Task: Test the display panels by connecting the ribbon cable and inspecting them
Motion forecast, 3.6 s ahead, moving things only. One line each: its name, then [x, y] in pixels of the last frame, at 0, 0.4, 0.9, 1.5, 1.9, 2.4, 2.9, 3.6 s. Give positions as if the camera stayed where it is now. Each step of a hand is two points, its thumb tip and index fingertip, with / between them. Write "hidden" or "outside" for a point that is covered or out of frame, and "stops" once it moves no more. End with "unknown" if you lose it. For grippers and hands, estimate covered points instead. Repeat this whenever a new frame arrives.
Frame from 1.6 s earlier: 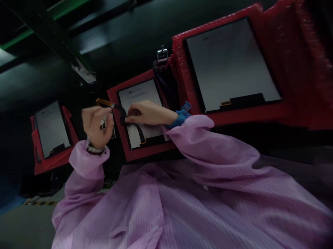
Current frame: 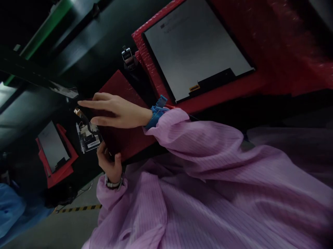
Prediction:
display panel on red bubble sleeve: [104, 126] [104, 127] [124, 114] [123, 113] [123, 113] [124, 113] [124, 113] hidden
black and orange ribbon cable: [87, 122] [87, 122] [101, 125] [102, 124] [102, 124] [102, 124] [100, 125] [102, 135]
left hand: [119, 153]/[105, 142] [118, 152]/[115, 153] [131, 146]/[128, 142] [126, 142]/[129, 143] [126, 142]/[129, 143] [126, 142]/[129, 141] [127, 143]/[131, 144] [114, 143]/[104, 137]
right hand: [91, 120]/[78, 107] [91, 121]/[84, 109] [128, 104]/[133, 89] stops

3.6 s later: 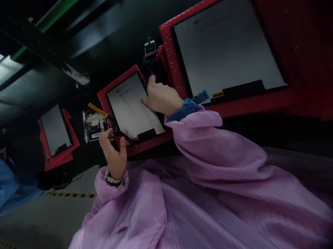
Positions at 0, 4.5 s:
left hand: [120, 136]/[110, 129] [95, 150]/[105, 130]

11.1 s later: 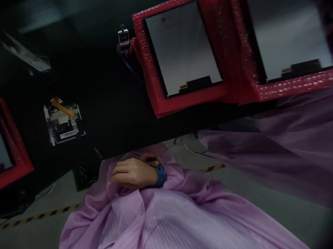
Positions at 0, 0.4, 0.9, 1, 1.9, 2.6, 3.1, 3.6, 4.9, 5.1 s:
display panel on red bubble sleeve: [182, 50] [182, 50] [178, 65] [176, 75] [115, 124] [105, 117] [112, 113] [109, 110] [110, 108] [106, 107]
black and orange ribbon cable: [75, 119] [75, 119] [75, 119] [75, 119] [75, 119] [75, 119] [75, 119] [75, 119] [62, 95] [83, 98]
right hand: [116, 180]/[112, 181] [152, 129]/[155, 118] [169, 117]/[167, 118] [167, 126]/[165, 127] [152, 133]/[152, 117] [123, 182]/[112, 167] [145, 140]/[144, 120] [133, 144]/[132, 126] [104, 87]/[95, 75] [108, 87]/[91, 63]

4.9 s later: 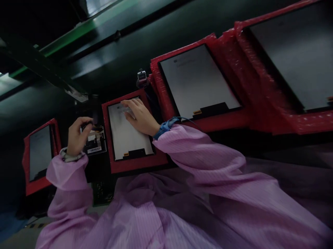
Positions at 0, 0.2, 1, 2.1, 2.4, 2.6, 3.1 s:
black and orange ribbon cable: [95, 118] [110, 120] [116, 125] [112, 126] [109, 127] [113, 129] [120, 128]
left hand: [91, 125]/[92, 124] [106, 120]/[108, 120] [115, 122]/[123, 131] [122, 140]/[113, 143] [121, 142]/[115, 142] [123, 147]/[120, 148] [119, 169]/[129, 163]
right hand: [126, 113]/[120, 104] [130, 113]/[118, 97] [122, 124]/[114, 122] [119, 145]/[120, 142] [120, 144]/[119, 143] [123, 147]/[125, 144] [128, 148]/[130, 145]

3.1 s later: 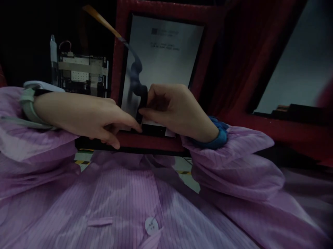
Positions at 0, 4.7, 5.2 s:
left hand: [122, 143]/[133, 135] [115, 108]/[120, 121] unknown

